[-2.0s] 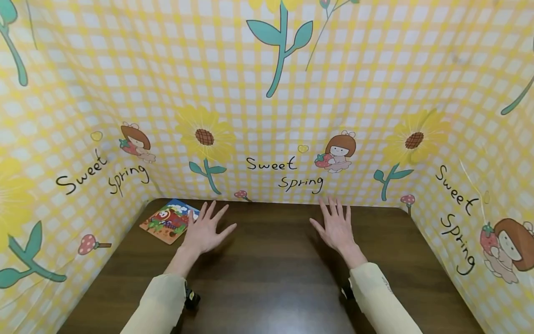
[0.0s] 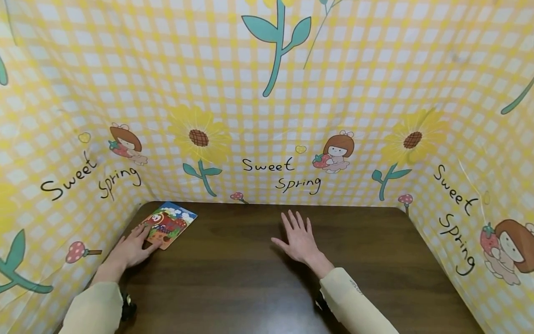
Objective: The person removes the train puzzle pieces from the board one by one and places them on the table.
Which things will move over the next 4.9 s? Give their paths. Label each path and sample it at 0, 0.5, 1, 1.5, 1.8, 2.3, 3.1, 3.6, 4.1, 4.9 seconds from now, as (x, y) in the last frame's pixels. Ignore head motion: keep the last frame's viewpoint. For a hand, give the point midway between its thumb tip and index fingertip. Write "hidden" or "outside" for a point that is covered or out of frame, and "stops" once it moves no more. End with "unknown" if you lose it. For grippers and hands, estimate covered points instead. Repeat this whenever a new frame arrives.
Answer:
colorful train puzzle board: (168, 225) (170, 224) (174, 226) (176, 226) (182, 227) (196, 229) (211, 230) (218, 234) (235, 240) (237, 241)
left hand: (150, 231) (150, 231) (157, 234) (156, 229) (162, 232) (180, 235) (194, 229) (202, 236) (217, 240) (220, 238)

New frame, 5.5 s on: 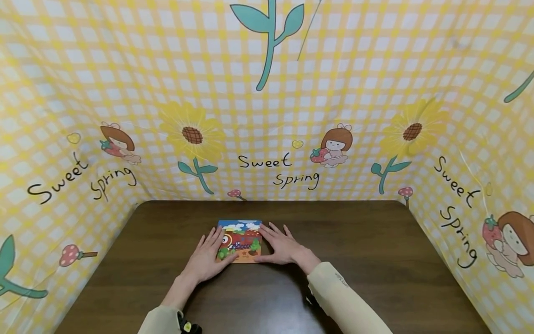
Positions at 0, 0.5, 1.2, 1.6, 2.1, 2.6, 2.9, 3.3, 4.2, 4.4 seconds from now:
colorful train puzzle board: (239, 241) (248, 245) (255, 246) (255, 246) (256, 246) stops
right hand: (248, 241) (257, 244) (264, 246) (264, 246) (265, 246) (269, 244) (269, 245) (268, 233) stops

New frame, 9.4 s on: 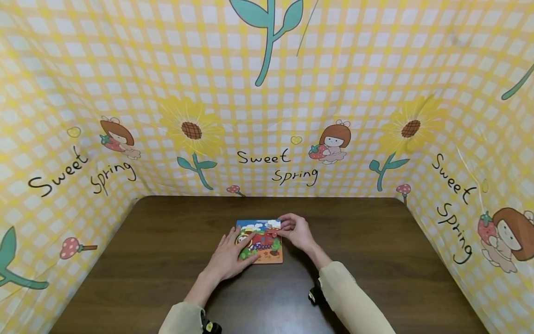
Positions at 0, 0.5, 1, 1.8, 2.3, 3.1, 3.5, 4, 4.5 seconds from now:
red and white puzzle piece: (275, 227) (296, 226) (312, 226) (320, 226) stops
right hand: (269, 225) (290, 224) (306, 225) (314, 225) (315, 226) (279, 220) (261, 223) (256, 227) (254, 228)

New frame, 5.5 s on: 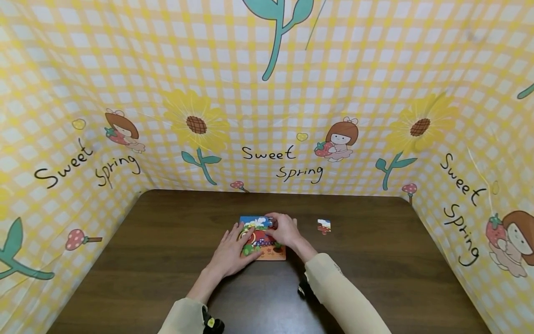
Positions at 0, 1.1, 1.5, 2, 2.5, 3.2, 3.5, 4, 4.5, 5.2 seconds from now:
blue sky and cloud puzzle piece: (264, 223) (272, 222) (288, 222) (298, 222) (305, 221) stops
right hand: (255, 222) (264, 220) (280, 219) (292, 219) (298, 218) (300, 218) (299, 220) (300, 220) (312, 215) (288, 215)

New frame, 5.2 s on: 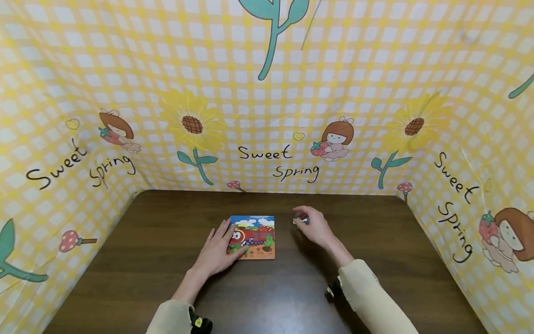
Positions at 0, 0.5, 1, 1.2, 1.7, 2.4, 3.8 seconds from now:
blue, white and green corner puzzle piece: (241, 225) (241, 225) (241, 225) (241, 225) (241, 224) (240, 224) (285, 217)
right hand: (285, 214) (249, 218) (236, 221) (237, 222) (234, 222) (235, 220) (278, 215)

